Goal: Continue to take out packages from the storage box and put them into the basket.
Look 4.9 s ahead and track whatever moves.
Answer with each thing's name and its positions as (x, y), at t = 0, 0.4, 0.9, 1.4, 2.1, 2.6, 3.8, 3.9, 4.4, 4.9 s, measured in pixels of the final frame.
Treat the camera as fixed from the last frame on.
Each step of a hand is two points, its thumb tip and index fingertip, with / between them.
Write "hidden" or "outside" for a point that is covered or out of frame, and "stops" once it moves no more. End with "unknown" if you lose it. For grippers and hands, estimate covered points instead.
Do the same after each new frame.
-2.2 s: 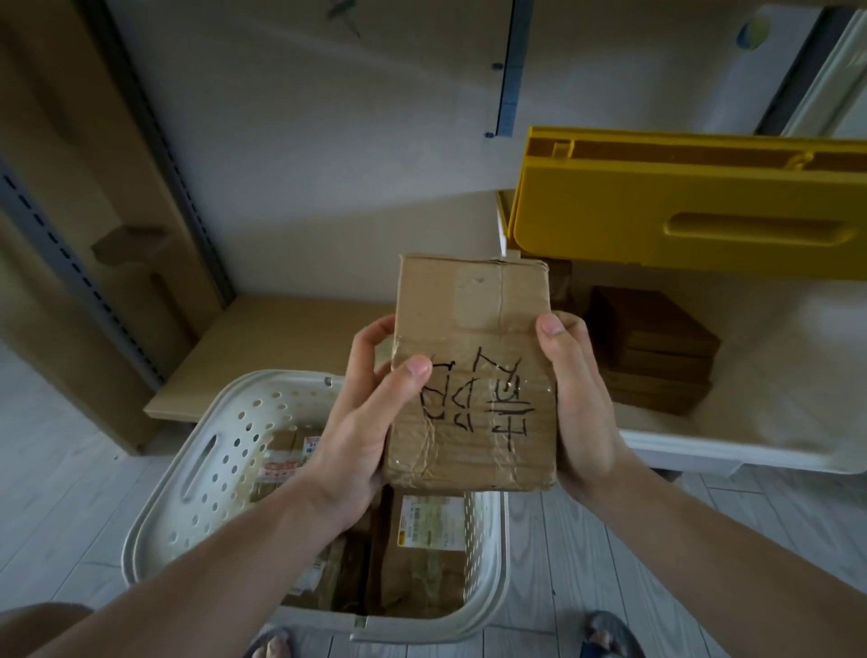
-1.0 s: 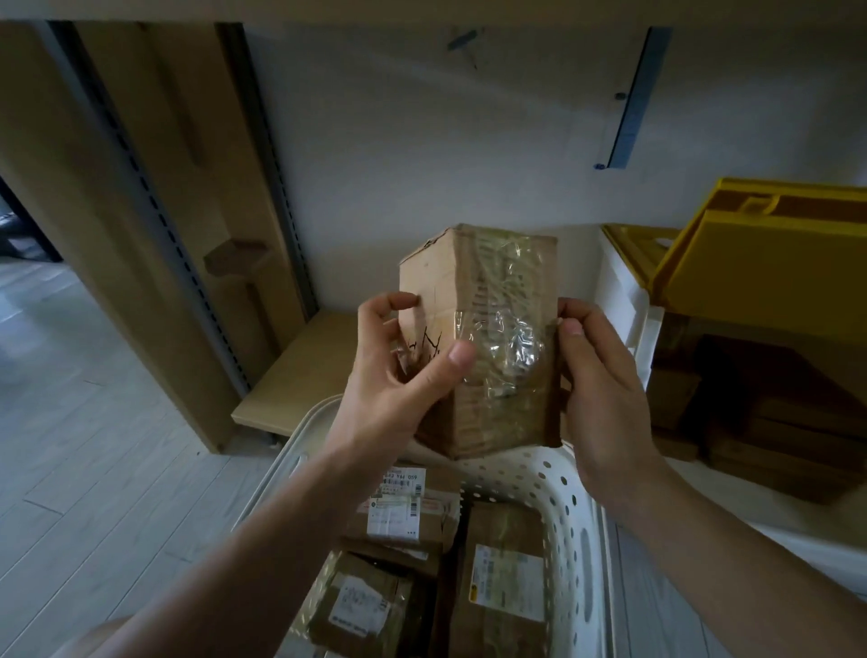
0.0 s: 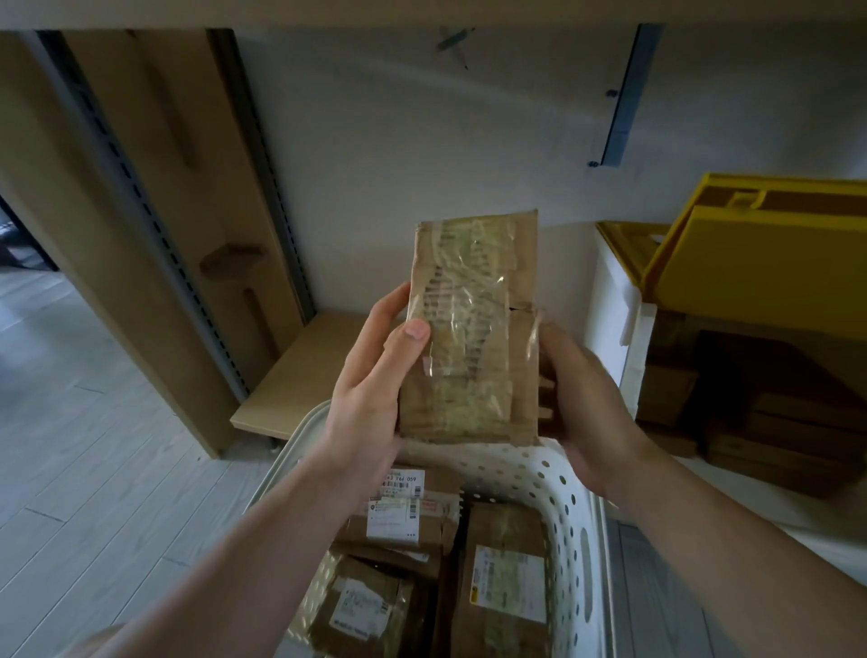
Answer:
cardboard parcel with large shipping label and handwriting: (473, 328) (479, 333) (482, 349) (447, 318) (440, 306) (467, 290) (491, 337) (483, 339) (483, 335) (475, 343)
left hand: (425, 326)/(428, 287) (395, 315)/(408, 318) (428, 337)/(416, 336) (403, 320)/(349, 270) (345, 298)/(364, 295) (366, 307)/(395, 303) (455, 368)/(438, 339) (448, 354)/(421, 324) (454, 358)/(414, 312) (426, 324)/(407, 310)
right hand: (532, 313)/(507, 356) (561, 320)/(549, 317) (553, 324)/(543, 318) (480, 374)/(496, 334) (493, 361)/(525, 309) (528, 342)/(561, 272) (535, 349)/(546, 275) (533, 351)/(541, 275) (524, 343)/(535, 263) (526, 362)/(528, 272)

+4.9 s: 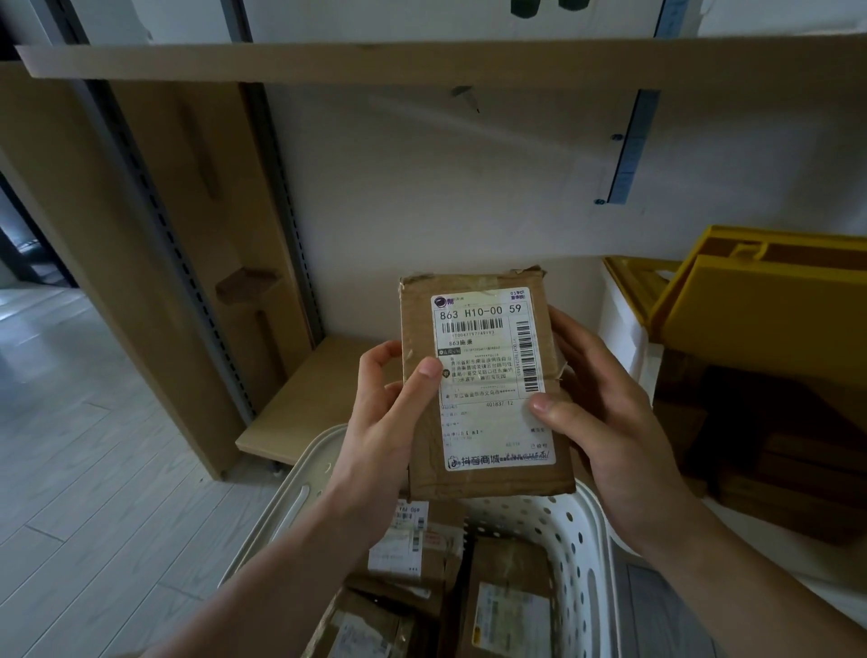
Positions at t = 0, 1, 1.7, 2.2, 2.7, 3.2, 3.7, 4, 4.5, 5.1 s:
cardboard parcel with large shipping label and handwriting: (484, 384) (445, 457) (397, 595) (385, 621) (380, 632) (374, 627) (376, 611) (373, 621) stops
left hand: (436, 361)/(417, 344) (372, 426)/(366, 406) (343, 542)/(347, 574) (321, 606)/(318, 618) (319, 610)/(326, 593) (319, 601)/(323, 575) (337, 591)/(342, 563) (413, 544)/(419, 508) (469, 488)/(480, 452) (632, 435)/(636, 413)
right hand: (534, 403)/(536, 314) (477, 490)/(468, 431) (425, 603)/(421, 580) (398, 648)/(403, 611) (405, 643)/(403, 616) (415, 649)/(416, 618) outside/(418, 631) (457, 616)/(443, 546) (526, 526)/(517, 443) (675, 490)/(669, 420)

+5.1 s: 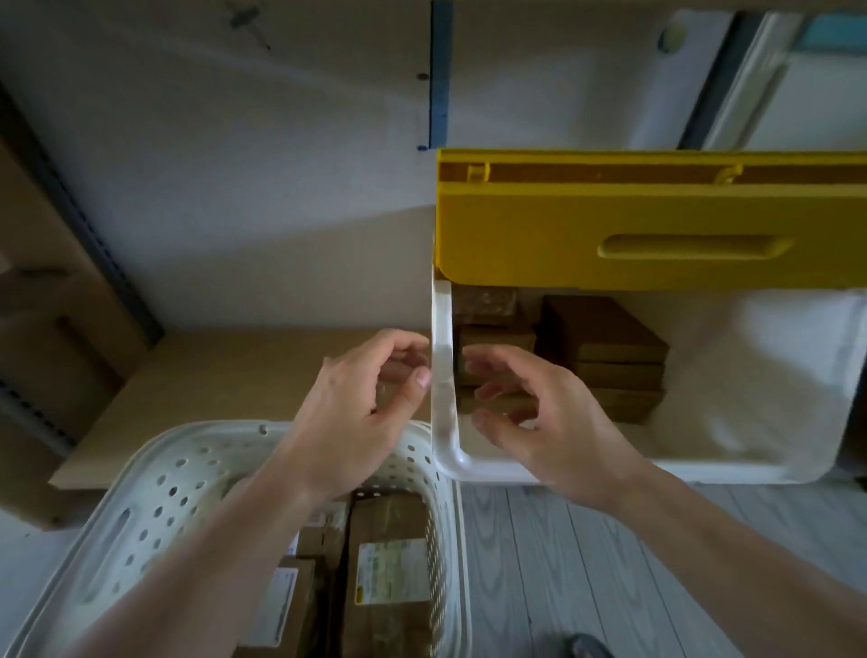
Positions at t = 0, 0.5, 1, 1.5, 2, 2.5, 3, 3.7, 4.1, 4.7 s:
taped cardboard parcel with torn label: (484, 303) (484, 303) (479, 301) (481, 296) (485, 297) (505, 303) (519, 361) (521, 395) (396, 356) (247, 343)
left hand: (426, 372)/(434, 350) (454, 331)/(455, 324) (447, 338)/(455, 331) (444, 352)/(437, 360) (446, 351)/(436, 365) (443, 350)/(425, 376) (448, 363)/(447, 375) (459, 338)/(463, 347) (335, 324)/(339, 312) (203, 307)/(194, 276)
right hand: (473, 413)/(464, 350) (518, 396)/(515, 345) (482, 315)/(495, 292) (458, 279)/(503, 275) (452, 285)/(507, 284) (479, 320)/(537, 281) (486, 393)/(550, 317) (476, 501)/(577, 376) (358, 495)/(454, 354) (256, 336)/(314, 284)

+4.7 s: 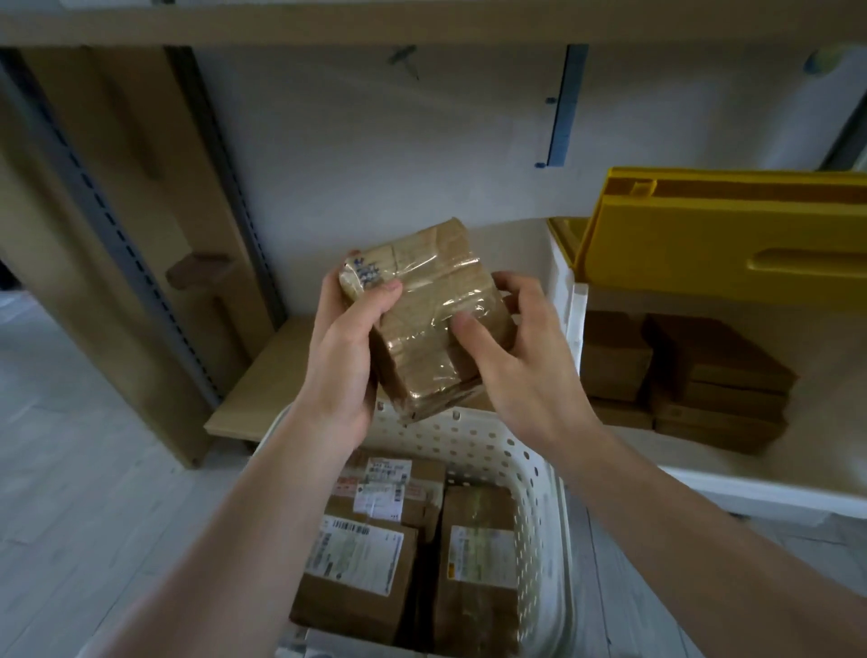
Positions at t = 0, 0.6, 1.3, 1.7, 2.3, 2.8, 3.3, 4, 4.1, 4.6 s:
taped cardboard parcel with torn label: (427, 317) (421, 322) (437, 306) (449, 313) (436, 292) (428, 293) (435, 293) (454, 282) (457, 279) (444, 284)
left hand: (403, 285)/(387, 262) (379, 288)/(371, 255) (434, 291)/(399, 270) (431, 319)/(405, 260) (384, 282)/(401, 249) (354, 279)/(384, 276) (356, 271)/(386, 278) (439, 314)/(416, 252) (440, 317)/(420, 251) (420, 310)/(406, 255)
right hand: (447, 310)/(478, 275) (478, 272)/(428, 290) (485, 300)/(462, 276) (475, 286)/(451, 271) (487, 291)/(499, 244) (486, 289)/(473, 257) (462, 311)/(492, 251) (486, 280)/(502, 249) (496, 276)/(505, 247) (474, 303)/(493, 256)

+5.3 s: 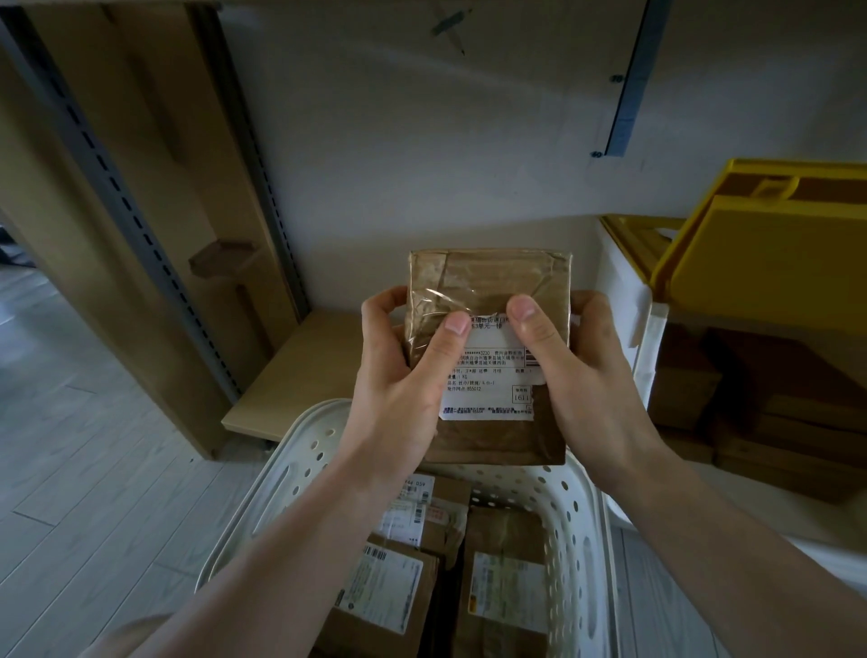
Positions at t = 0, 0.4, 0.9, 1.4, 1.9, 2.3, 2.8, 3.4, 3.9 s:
taped cardboard parcel with torn label: (488, 355) (479, 342) (501, 333) (482, 423) (483, 483) (494, 571) (499, 602) (483, 604) (474, 629)
left hand: (466, 321)/(431, 293) (433, 306)/(432, 302) (471, 387)/(455, 297) (472, 441)/(465, 381) (468, 458)/(470, 453) (485, 551)/(480, 546) (487, 581)/(455, 525) (467, 565)/(467, 515) (481, 566)/(499, 564)
right hand: (525, 301)/(536, 306) (523, 290)/(533, 301) (558, 315)/(545, 288) (514, 396)/(520, 389) (503, 467)/(502, 468) (509, 562)/(500, 565) (498, 579)/(531, 552) (496, 562)/(527, 539) (513, 618)/(522, 549)

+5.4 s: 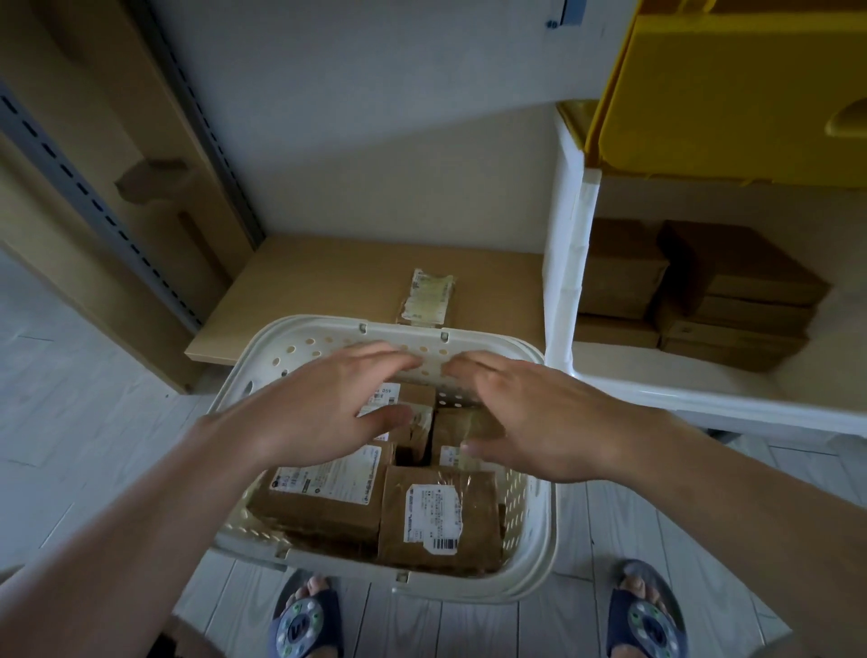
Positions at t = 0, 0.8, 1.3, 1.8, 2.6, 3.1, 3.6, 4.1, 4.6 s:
plain brown cardboard parcel: (622, 269) (622, 269) (622, 269) (613, 258) (688, 276) (785, 308) (756, 334) (685, 385) (461, 314)
left hand: (417, 405)/(428, 346) (591, 299)/(587, 256) (607, 273)/(570, 230) (583, 274)/(579, 271) (583, 275)/(570, 210) (648, 268)/(631, 258) (685, 327)/(683, 301) (649, 401)/(598, 312) (434, 319)/(397, 256)
right hand: (451, 440)/(432, 349) (615, 338)/(604, 287) (593, 285)/(611, 253) (564, 266)/(644, 240) (664, 284)/(744, 241) (741, 344)/(829, 265) (843, 325)/(850, 328) (793, 302)/(694, 313) (560, 232)/(498, 253)

